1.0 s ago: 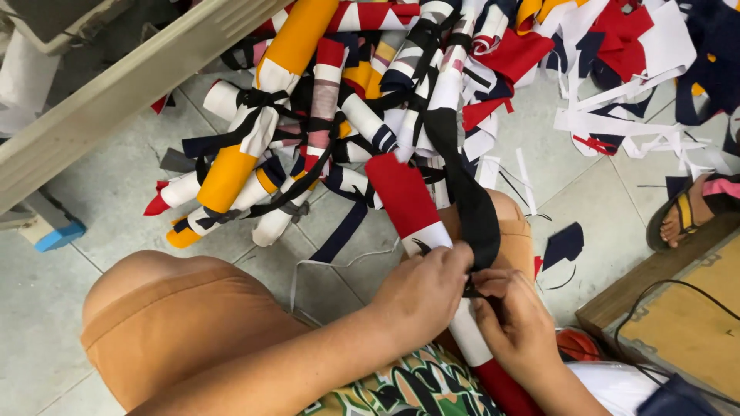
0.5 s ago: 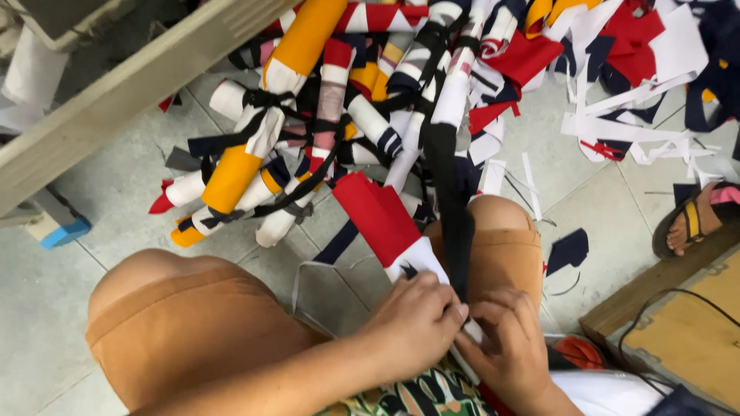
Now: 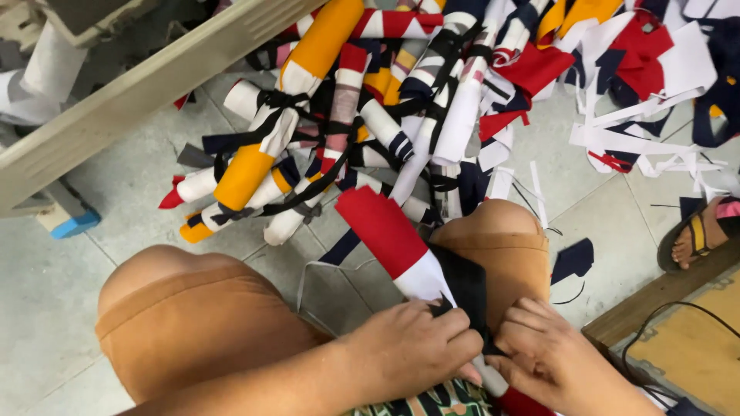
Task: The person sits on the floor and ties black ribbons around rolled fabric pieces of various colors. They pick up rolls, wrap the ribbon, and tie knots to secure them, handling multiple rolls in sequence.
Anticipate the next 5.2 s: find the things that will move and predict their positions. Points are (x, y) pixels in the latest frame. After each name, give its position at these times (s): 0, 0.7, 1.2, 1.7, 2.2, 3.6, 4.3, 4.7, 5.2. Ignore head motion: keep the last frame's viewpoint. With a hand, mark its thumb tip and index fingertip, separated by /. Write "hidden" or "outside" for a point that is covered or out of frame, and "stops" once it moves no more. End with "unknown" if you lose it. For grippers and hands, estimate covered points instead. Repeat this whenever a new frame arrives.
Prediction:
red and white fabric roll with black ribbon: (457, 324) (283, 364) (315, 339) stops
red, yellow and pink patterned fabric roll with black ribbon: (400, 67) (400, 67) (400, 67) (400, 40) (419, 36) (273, 59) (314, 79) (311, 95) (327, 125)
left hand: (489, 379)/(456, 344) outside/(283, 349) (184, 360)/(194, 356) (282, 310)/(268, 270) (284, 248)/(280, 207) (334, 101)/(307, 92) (345, 117)/(345, 105) (358, 104)/(335, 112) (351, 125)/(329, 132)
right hand: (487, 360)/(511, 363) (344, 378)/(313, 321) (381, 192)/(377, 179) (360, 72)/(383, 81) (409, 65)/(413, 67) (351, 139)/(353, 126) (376, 107)/(375, 88) (367, 123)/(353, 111) (361, 131)/(352, 129)

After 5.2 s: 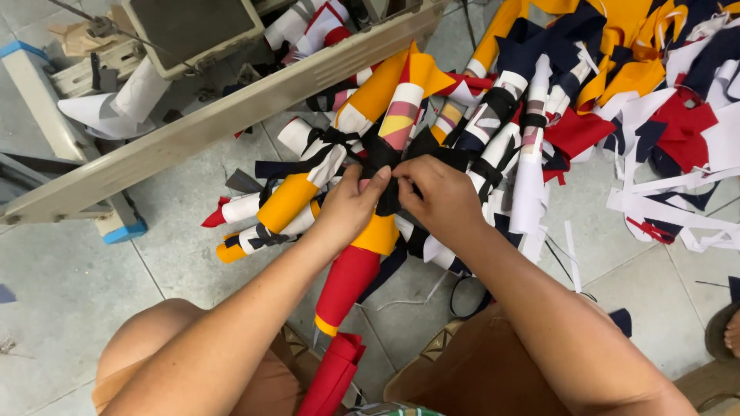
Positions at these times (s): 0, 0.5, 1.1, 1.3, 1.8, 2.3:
red, yellow and pink patterned fabric roll with black ribbon: (382, 173) (399, 177) (379, 167) (382, 167) (369, 168) (387, 164)
left hand: (392, 170)/(368, 174) (400, 160)/(398, 172) (379, 179)/(382, 171) (382, 180)/(385, 170) (376, 180)/(365, 169) (390, 190)/(376, 165)
right hand: (399, 177)/(392, 174) (433, 145)/(427, 155) (416, 153)/(429, 159) (408, 164)/(402, 163) (388, 195)/(380, 182) (388, 192)/(395, 181)

